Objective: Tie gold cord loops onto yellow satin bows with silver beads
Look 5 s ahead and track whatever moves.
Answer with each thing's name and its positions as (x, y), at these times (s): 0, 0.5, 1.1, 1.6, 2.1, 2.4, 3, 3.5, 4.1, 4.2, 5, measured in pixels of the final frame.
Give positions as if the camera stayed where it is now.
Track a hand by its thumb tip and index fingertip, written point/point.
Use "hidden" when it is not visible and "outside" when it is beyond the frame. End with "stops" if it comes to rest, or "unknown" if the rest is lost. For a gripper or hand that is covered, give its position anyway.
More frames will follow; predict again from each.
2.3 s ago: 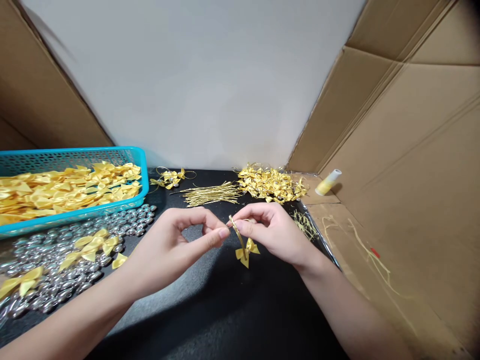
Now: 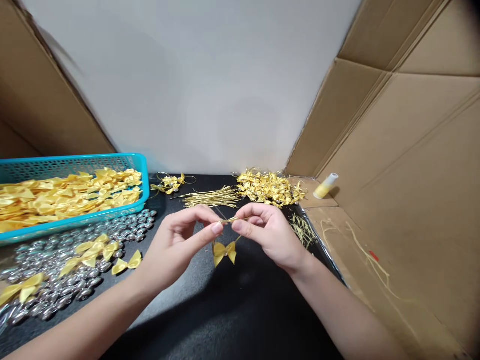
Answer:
yellow satin bow with silver bead: (225, 252) (239, 247) (243, 238) (245, 240) (241, 246) (243, 242) (237, 248) (250, 233) (248, 238) (232, 253) (248, 252)
gold cord: (229, 221) (233, 229) (232, 220) (232, 224) (231, 227) (230, 230) (228, 241) (229, 235) (230, 240) (228, 239) (232, 230)
left hand: (225, 226)/(223, 233) (229, 231)/(226, 240) (226, 223)/(226, 229) (227, 226)/(225, 237) (228, 232)/(227, 243) (227, 233)/(231, 224) (225, 231)/(219, 242) (225, 231)/(221, 240) (226, 231)/(222, 238) (226, 231)/(222, 238) (228, 226)/(226, 234)
right hand: (223, 233)/(235, 225) (235, 222)/(231, 230) (236, 226)/(233, 228) (236, 223)/(234, 228) (233, 226)/(236, 236) (232, 230)/(235, 238) (231, 235)/(234, 244) (236, 233)/(239, 241) (224, 254)/(230, 235) (230, 240)/(230, 236) (233, 227)/(236, 232)

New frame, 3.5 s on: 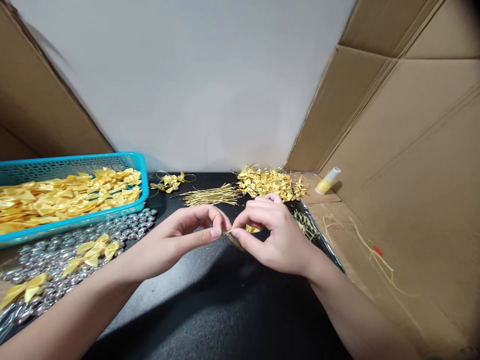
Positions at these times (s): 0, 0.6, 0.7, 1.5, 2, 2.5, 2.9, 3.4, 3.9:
yellow satin bow with silver bead: (250, 230) (247, 236) (231, 251) (248, 249) (224, 243) (228, 227) (236, 251) (222, 269) (227, 265)
gold cord: (228, 233) (229, 238) (227, 237) (230, 227) (230, 221) (233, 210) (242, 226) (233, 227) (231, 220)
left hand: (224, 229)/(219, 238) (225, 228)/(220, 236) (225, 228)/(220, 236) (226, 223)/(225, 232) (218, 224)/(213, 236) (221, 216)/(219, 224) (235, 232)/(232, 223) (237, 231)/(232, 238) (239, 232)/(231, 234)
right hand: (235, 230)/(238, 238) (223, 252)/(229, 233) (229, 238)/(229, 234) (232, 225)/(235, 230) (242, 207)/(246, 213) (244, 199)/(244, 203) (245, 195)/(248, 201) stops

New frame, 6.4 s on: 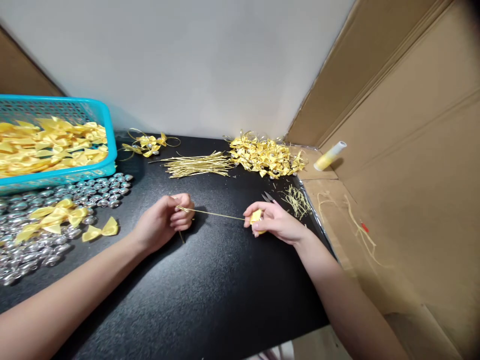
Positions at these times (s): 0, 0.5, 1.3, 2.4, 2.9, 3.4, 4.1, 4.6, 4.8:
yellow satin bow with silver bead: (257, 219) (245, 220) (238, 231) (233, 237) (233, 239) (228, 249) (225, 245) (224, 246) (226, 242)
gold cord: (204, 212) (225, 216) (215, 233) (177, 219) (178, 218) (179, 220) (178, 224) stops
pink thread snips: (270, 200) (270, 200) (270, 200) (247, 234) (244, 236) (241, 238) (240, 229) stops
left hand: (188, 204)/(177, 213) (212, 225)/(225, 213) (228, 235)/(228, 238) (224, 234)/(224, 238) (224, 234)/(224, 238) (224, 233)/(222, 241) (223, 229)/(219, 243) (220, 226)/(208, 242) (229, 240)/(204, 236)
right hand: (250, 229)/(247, 217) (237, 231)/(241, 216) (233, 236)/(234, 237) (242, 243)/(245, 238) (239, 242)/(243, 238) (237, 243)/(239, 239) (213, 250)/(226, 241) (215, 241)/(227, 243) (217, 235)/(228, 240)

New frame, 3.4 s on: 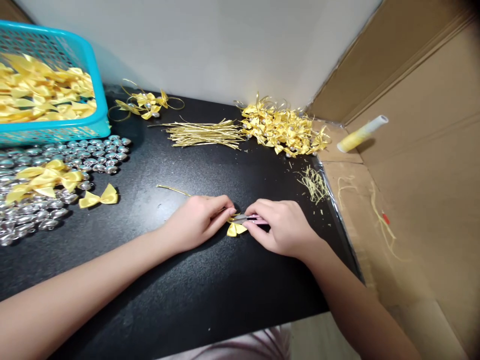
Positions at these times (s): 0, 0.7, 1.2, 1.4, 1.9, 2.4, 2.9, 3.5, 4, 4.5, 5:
yellow satin bow with silver bead: (235, 228) (233, 224) (233, 226) (235, 222) (240, 224) (241, 228) (240, 228) (240, 229) (243, 227) (235, 213) (256, 173)
gold cord: (182, 193) (183, 197) (183, 197) (185, 197) (224, 210) (225, 212) (225, 213) (225, 214) (228, 202) (216, 184) (223, 227)
pink thread snips: (252, 219) (253, 210) (253, 210) (255, 208) (259, 215) (255, 220) (255, 221) (254, 224) (271, 178) (282, 188) hidden
left hand: (232, 211)/(229, 219) (233, 207)/(226, 221) (229, 204)/(215, 220) (238, 220)/(211, 213) (239, 221)/(214, 213) (240, 227)/(218, 219) (240, 228)/(219, 220) (240, 230)/(227, 226) (242, 225)/(216, 216) (236, 200)/(207, 199) (252, 191)/(246, 198)
right hand: (245, 223)/(247, 219) (220, 229)/(234, 220) (223, 220)/(235, 222) (226, 214)/(236, 220) (252, 220)/(255, 218) (249, 226)/(252, 225) (250, 225)/(253, 225) (249, 227)/(256, 228) (264, 182)/(265, 178) (231, 224)/(229, 206) (271, 158)/(260, 173)

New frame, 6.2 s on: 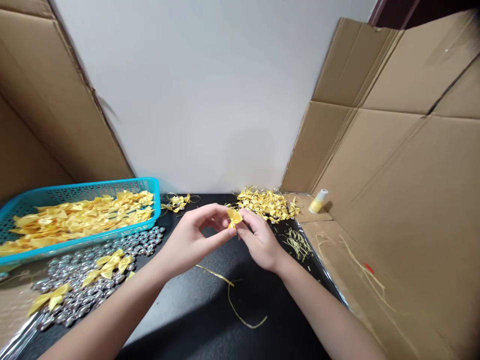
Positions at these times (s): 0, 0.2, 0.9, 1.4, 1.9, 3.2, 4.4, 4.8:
pink thread snips: hidden hidden (266, 248) (261, 214) (247, 224) (254, 216) (263, 217) (260, 223)
left hand: (236, 230)/(232, 225) (237, 231)/(228, 230) (235, 221)/(235, 208) (236, 229)/(239, 214) (236, 226)/(235, 205) (244, 236)/(243, 203) (235, 218)/(232, 219) (239, 221)/(233, 223)
right hand: (232, 221)/(231, 233) (232, 222)/(232, 239) (265, 257)/(267, 246) (260, 218)/(257, 213) (247, 221)/(244, 240) (236, 231)/(239, 226) (255, 225)/(254, 217) (253, 226)/(251, 219)

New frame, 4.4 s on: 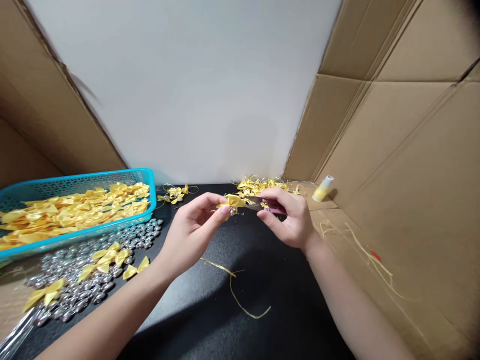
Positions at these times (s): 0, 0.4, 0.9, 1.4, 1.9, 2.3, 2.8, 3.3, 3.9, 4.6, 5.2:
yellow satin bow with silver bead: (233, 204) (234, 211) (236, 215) (230, 215) (228, 216) (227, 215) (230, 218) (227, 213) (232, 213) (229, 209) (216, 233)
pink thread snips: (264, 206) (260, 212) (259, 213) (255, 214) (252, 216) (252, 219) (258, 215) (243, 222) (241, 224) (238, 227) (238, 227)
left hand: (232, 208)/(230, 209) (238, 211)/(231, 213) (235, 211)/(237, 212) (242, 225)/(242, 212) (243, 226)/(246, 214) (241, 229)/(242, 227) (239, 229)/(242, 223) (236, 219)/(236, 219) (234, 220)/(236, 211) (229, 208)/(232, 212) (219, 249)/(224, 242)
right hand: (255, 215)/(255, 206) (253, 216)/(252, 208) (255, 216)/(254, 209) (253, 217)/(254, 211) (252, 219)/(253, 212) (249, 222)/(251, 211) (257, 219)/(257, 209) (240, 227)/(241, 224) (229, 218)/(226, 222) (233, 226)/(232, 234) (237, 236)/(234, 229)

